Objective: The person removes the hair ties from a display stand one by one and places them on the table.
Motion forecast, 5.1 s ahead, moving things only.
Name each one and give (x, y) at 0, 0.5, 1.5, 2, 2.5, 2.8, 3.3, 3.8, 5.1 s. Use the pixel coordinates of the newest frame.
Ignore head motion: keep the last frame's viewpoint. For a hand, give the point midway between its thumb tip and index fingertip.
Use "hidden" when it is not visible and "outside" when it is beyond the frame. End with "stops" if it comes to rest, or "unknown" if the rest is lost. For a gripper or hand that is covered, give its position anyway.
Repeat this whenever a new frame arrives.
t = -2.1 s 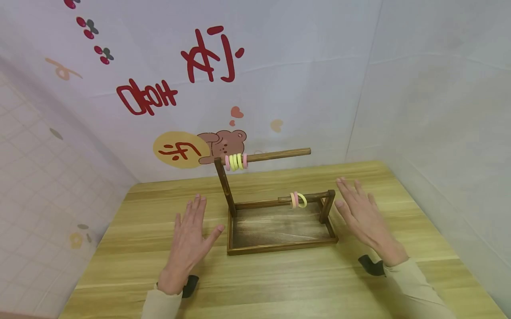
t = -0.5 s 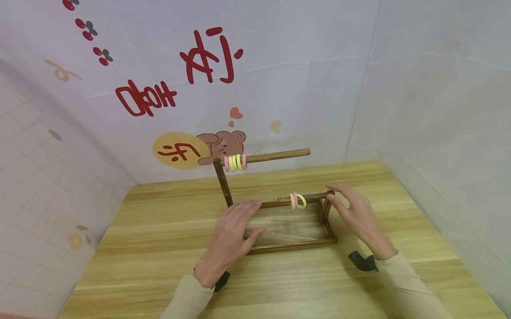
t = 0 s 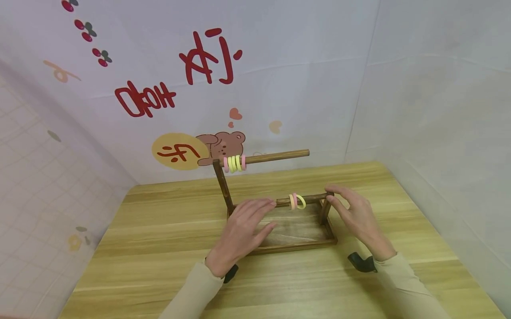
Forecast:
orange hair tie: (291, 202) (291, 202) (292, 202) (292, 201) (289, 202) (287, 202) (282, 201) (276, 202) (255, 213)
left hand: (277, 216) (286, 210) (296, 203) (297, 203) (294, 202) (291, 203) (286, 203) (280, 203) (260, 213)

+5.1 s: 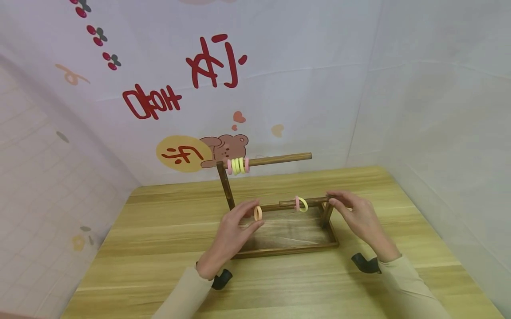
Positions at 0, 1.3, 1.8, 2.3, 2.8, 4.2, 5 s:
orange hair tie: (258, 214) (245, 230) (239, 238) (237, 247) (236, 260) (239, 275) (241, 277)
left hand: (263, 214) (249, 233) (244, 241) (240, 250) (238, 262) (242, 279) (246, 275)

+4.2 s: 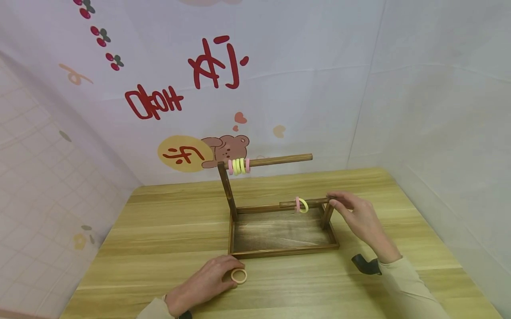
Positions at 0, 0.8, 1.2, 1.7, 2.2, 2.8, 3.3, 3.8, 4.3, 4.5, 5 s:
left hand: (242, 279) (246, 275) (255, 263) (272, 246) (288, 234) (296, 213) (300, 206) stops

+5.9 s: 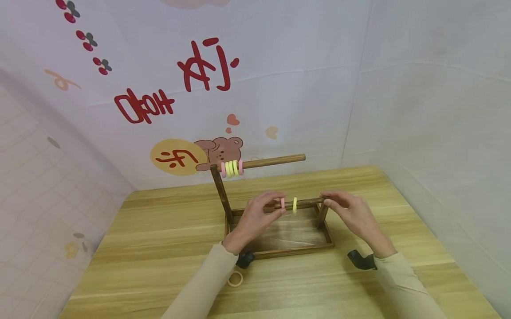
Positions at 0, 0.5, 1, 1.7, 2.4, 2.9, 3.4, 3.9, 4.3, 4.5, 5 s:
pink hair tie: (283, 204) (280, 205) (276, 206) (266, 207) (260, 211) (254, 217) (252, 223) (249, 231) (250, 238) (250, 242) (250, 252)
left hand: (287, 205) (284, 206) (280, 207) (270, 208) (263, 212) (258, 218) (255, 224) (254, 232) (254, 242) (254, 246) (254, 256)

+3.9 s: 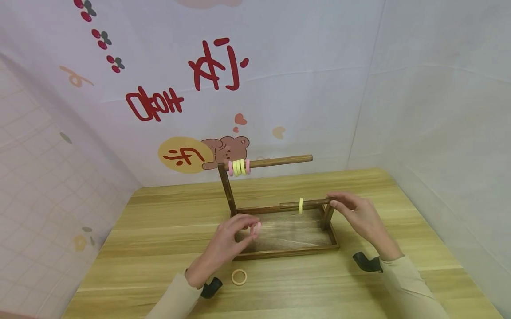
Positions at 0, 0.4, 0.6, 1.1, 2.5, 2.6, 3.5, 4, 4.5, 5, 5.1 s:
pink hair tie: (255, 229) (256, 237) (256, 240) (256, 250) (260, 273) (260, 274) stops
left hand: (260, 231) (259, 241) (260, 244) (260, 255) (264, 278) (263, 278) (263, 282) (266, 276) (268, 258) (264, 238) (263, 234)

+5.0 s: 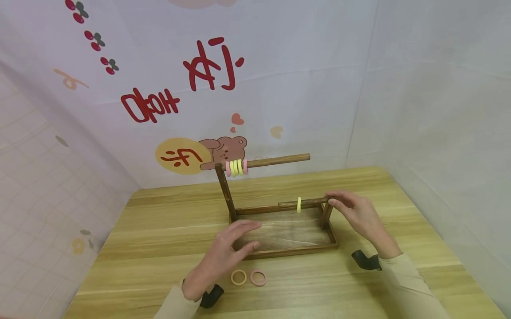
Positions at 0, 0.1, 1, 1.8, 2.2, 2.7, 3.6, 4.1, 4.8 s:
left hand: (262, 238) (261, 234) (282, 215) (299, 211) (305, 208) (307, 207) (305, 207) (302, 207) (298, 206)

